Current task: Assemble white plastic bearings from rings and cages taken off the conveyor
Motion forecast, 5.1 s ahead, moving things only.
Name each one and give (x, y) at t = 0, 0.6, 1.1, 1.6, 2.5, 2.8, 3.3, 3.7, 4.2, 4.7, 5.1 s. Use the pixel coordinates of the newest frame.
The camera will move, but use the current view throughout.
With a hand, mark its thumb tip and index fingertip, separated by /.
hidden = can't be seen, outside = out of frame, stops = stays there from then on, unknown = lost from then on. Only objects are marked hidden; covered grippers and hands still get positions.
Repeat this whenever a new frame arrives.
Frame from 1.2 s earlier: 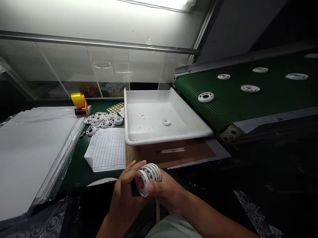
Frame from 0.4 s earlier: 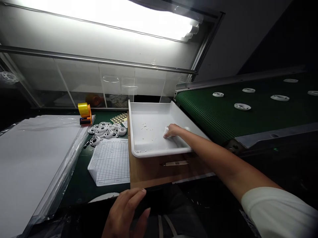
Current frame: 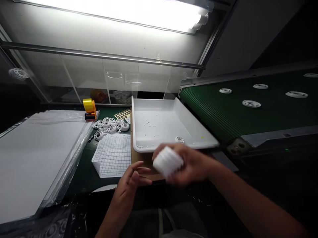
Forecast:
stack of white plastic rings: (168, 163) (173, 176) (178, 129) (178, 135) (183, 199) (198, 198) (207, 201) (203, 197) (195, 197) (196, 202) (195, 204)
left hand: (137, 170)/(145, 166) (166, 184)/(159, 179) (148, 177)/(147, 168) (142, 179)/(147, 179) (186, 213)/(171, 177) (201, 211)/(184, 184) (219, 216)/(197, 191) (218, 216)/(193, 185) (209, 214)/(190, 184) (212, 226)/(189, 190) (210, 224)/(187, 191)
right hand: (162, 179)/(161, 168) (178, 183)/(162, 174) (169, 131)/(174, 132) (175, 138)/(179, 138) (178, 213)/(172, 180) (192, 209)/(187, 175) (206, 207)/(195, 180) (203, 211)/(191, 179) (195, 208)/(186, 177) (202, 220)/(183, 181) (192, 219)/(182, 183)

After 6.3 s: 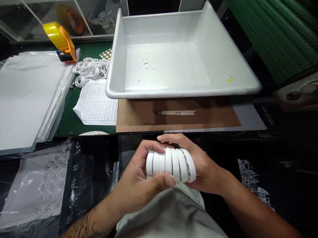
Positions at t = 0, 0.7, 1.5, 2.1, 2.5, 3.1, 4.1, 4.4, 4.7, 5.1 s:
stack of white plastic rings: (170, 165) (173, 165) (169, 163) (170, 163) (168, 162) (155, 158) (161, 156) (163, 155) (157, 151) (156, 152)
white plastic ring: hidden hidden hidden hidden hidden hidden (181, 154) (186, 151) (181, 149) (199, 127)
left hand: (174, 178)/(164, 154) (179, 184)/(172, 153) (181, 182)/(170, 147) (182, 184)/(168, 144) (183, 188)/(168, 144) (171, 175)/(156, 143) (162, 158)/(156, 141) (164, 157)/(160, 140) (162, 151)/(158, 139) (151, 144)/(157, 139)
right hand: (165, 170)/(160, 143) (169, 168)/(160, 144) (169, 192)/(157, 145) (167, 178)/(159, 149) (169, 183)/(157, 149) (153, 166)/(148, 153) (179, 168)/(174, 167) (191, 167)/(180, 155) (181, 164)/(173, 160) (206, 122)/(192, 132)

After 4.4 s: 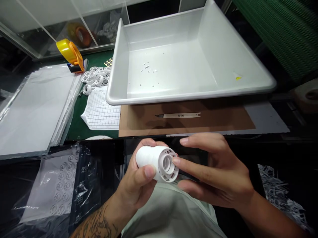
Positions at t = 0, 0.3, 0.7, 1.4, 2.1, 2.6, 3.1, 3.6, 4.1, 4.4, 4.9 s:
stack of white plastic rings: (157, 163) (153, 158) (152, 159) (154, 165) (121, 159) (125, 162) (145, 172) (138, 176) (137, 176) (137, 176) (138, 172)
white plastic ring: (168, 165) (169, 160) (190, 135) (189, 150) (150, 117) (152, 114) stops
craft knife: (179, 116) (179, 116) (179, 116) (179, 116) (179, 116) (184, 115) (167, 177) (153, 184) (151, 184) (149, 181) (148, 181)
left hand: (157, 167)/(156, 147) (156, 159)/(156, 145) (146, 152)/(154, 145) (158, 168)/(157, 151) (116, 153)/(125, 146) (114, 153)/(130, 148) (135, 163)/(149, 156) (129, 166)/(143, 155) (125, 171)/(141, 158) (127, 168)/(141, 157) (123, 162)/(141, 156)
right hand: (186, 178)/(175, 163) (176, 173)/(170, 168) (205, 128)/(190, 139) (174, 163)/(176, 163) (157, 124)/(156, 119) (185, 119)/(173, 115) (170, 173)/(149, 147) (165, 174)/(146, 151) (165, 172)/(145, 153) (163, 172)/(146, 156) (164, 173)/(147, 159)

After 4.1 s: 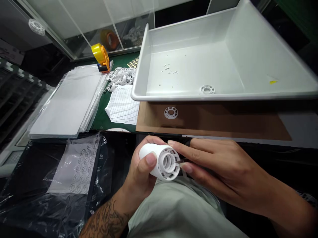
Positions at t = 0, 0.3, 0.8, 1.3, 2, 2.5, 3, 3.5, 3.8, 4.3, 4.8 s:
stack of white plastic rings: (160, 161) (160, 162) (160, 159) (159, 159) (159, 153) (161, 151) (161, 153) (159, 151) (159, 152) (159, 154) (154, 148)
small stack of white plastic rings: hidden hidden hidden hidden (171, 152) (195, 142) (180, 150) (190, 145) (190, 147) (183, 152) (199, 120)
craft knife: (183, 161) (179, 159) (178, 158) (174, 157) (198, 157) (216, 158) (202, 164) (201, 161) (202, 164) (195, 169) (188, 162)
left hand: (152, 153)/(162, 148) (154, 151)/(162, 147) (149, 147)/(162, 147) (150, 149)/(161, 146) (157, 147)/(162, 141) (152, 141)/(164, 140) (153, 144)/(165, 142) (146, 139)/(165, 140) (148, 143)/(166, 141) (149, 147)/(166, 142) (144, 135)/(160, 138)
right hand: (187, 162)/(167, 143) (185, 161)/(167, 147) (187, 161)/(168, 150) (182, 160)/(166, 149) (176, 168)/(171, 155) (192, 155)/(191, 157) (177, 162)/(174, 160) (178, 156)/(177, 160) (178, 162)/(179, 164) (174, 165)/(176, 170) (198, 128)/(199, 126)

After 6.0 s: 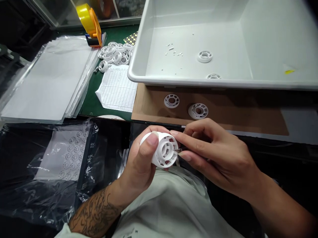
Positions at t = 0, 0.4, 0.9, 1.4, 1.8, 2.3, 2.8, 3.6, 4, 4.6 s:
stack of white plastic rings: (161, 149) (159, 149) (159, 148) (157, 145) (156, 143) (159, 146) (156, 139) (157, 142) (159, 142) (156, 138)
small stack of white plastic rings: hidden hidden hidden (167, 147) (192, 134) (197, 139) (193, 132) (195, 139) (179, 140) (205, 130)
craft knife: (180, 149) (178, 149) (177, 149) (197, 152) (218, 155) (224, 159) (220, 152) (220, 161) (201, 160) (218, 148)
left hand: (160, 128)/(170, 138) (160, 129)/(167, 137) (158, 128)/(168, 138) (153, 128)/(169, 135) (153, 126)/(169, 131) (158, 131)/(172, 131) (141, 118)/(166, 125) (156, 125)/(170, 125) (160, 126)/(171, 125) (144, 125)/(166, 119)
right hand: (184, 149)/(170, 134) (183, 147)/(168, 134) (182, 147)/(165, 135) (171, 158)/(163, 154) (180, 146)/(185, 146) (182, 155)/(189, 157) (179, 151)/(185, 140) (178, 160)/(185, 151) (165, 159)/(170, 159) (185, 153)/(192, 145)

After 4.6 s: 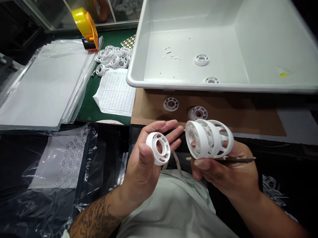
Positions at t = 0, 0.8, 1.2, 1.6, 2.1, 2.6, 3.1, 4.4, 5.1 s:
stack of white plastic rings: (158, 148) (148, 145) (144, 142) (150, 149) (147, 157) (148, 159) (148, 161) (173, 103) (200, 109)
small stack of white plastic rings: (209, 139) (220, 107) (201, 111) stops
craft knife: (224, 159) (235, 119) (221, 127) (200, 138) (164, 157) (158, 160) (157, 161) (268, 159) (284, 166)
left hand: (146, 136)/(167, 127) (128, 134)/(158, 129) (122, 126)/(151, 131) (125, 139)/(161, 137) (123, 156)/(151, 131) (121, 151)/(152, 133) (125, 153)/(155, 134) (176, 112)/(172, 112) (202, 121)/(194, 115)
right hand: (189, 163)/(196, 154) (210, 117)/(220, 123) (199, 122)/(203, 118) (194, 140)/(178, 114) (167, 156)/(157, 138) (160, 159)/(153, 142) (162, 159)/(153, 145) (237, 148)/(227, 145) (256, 150)/(245, 150)

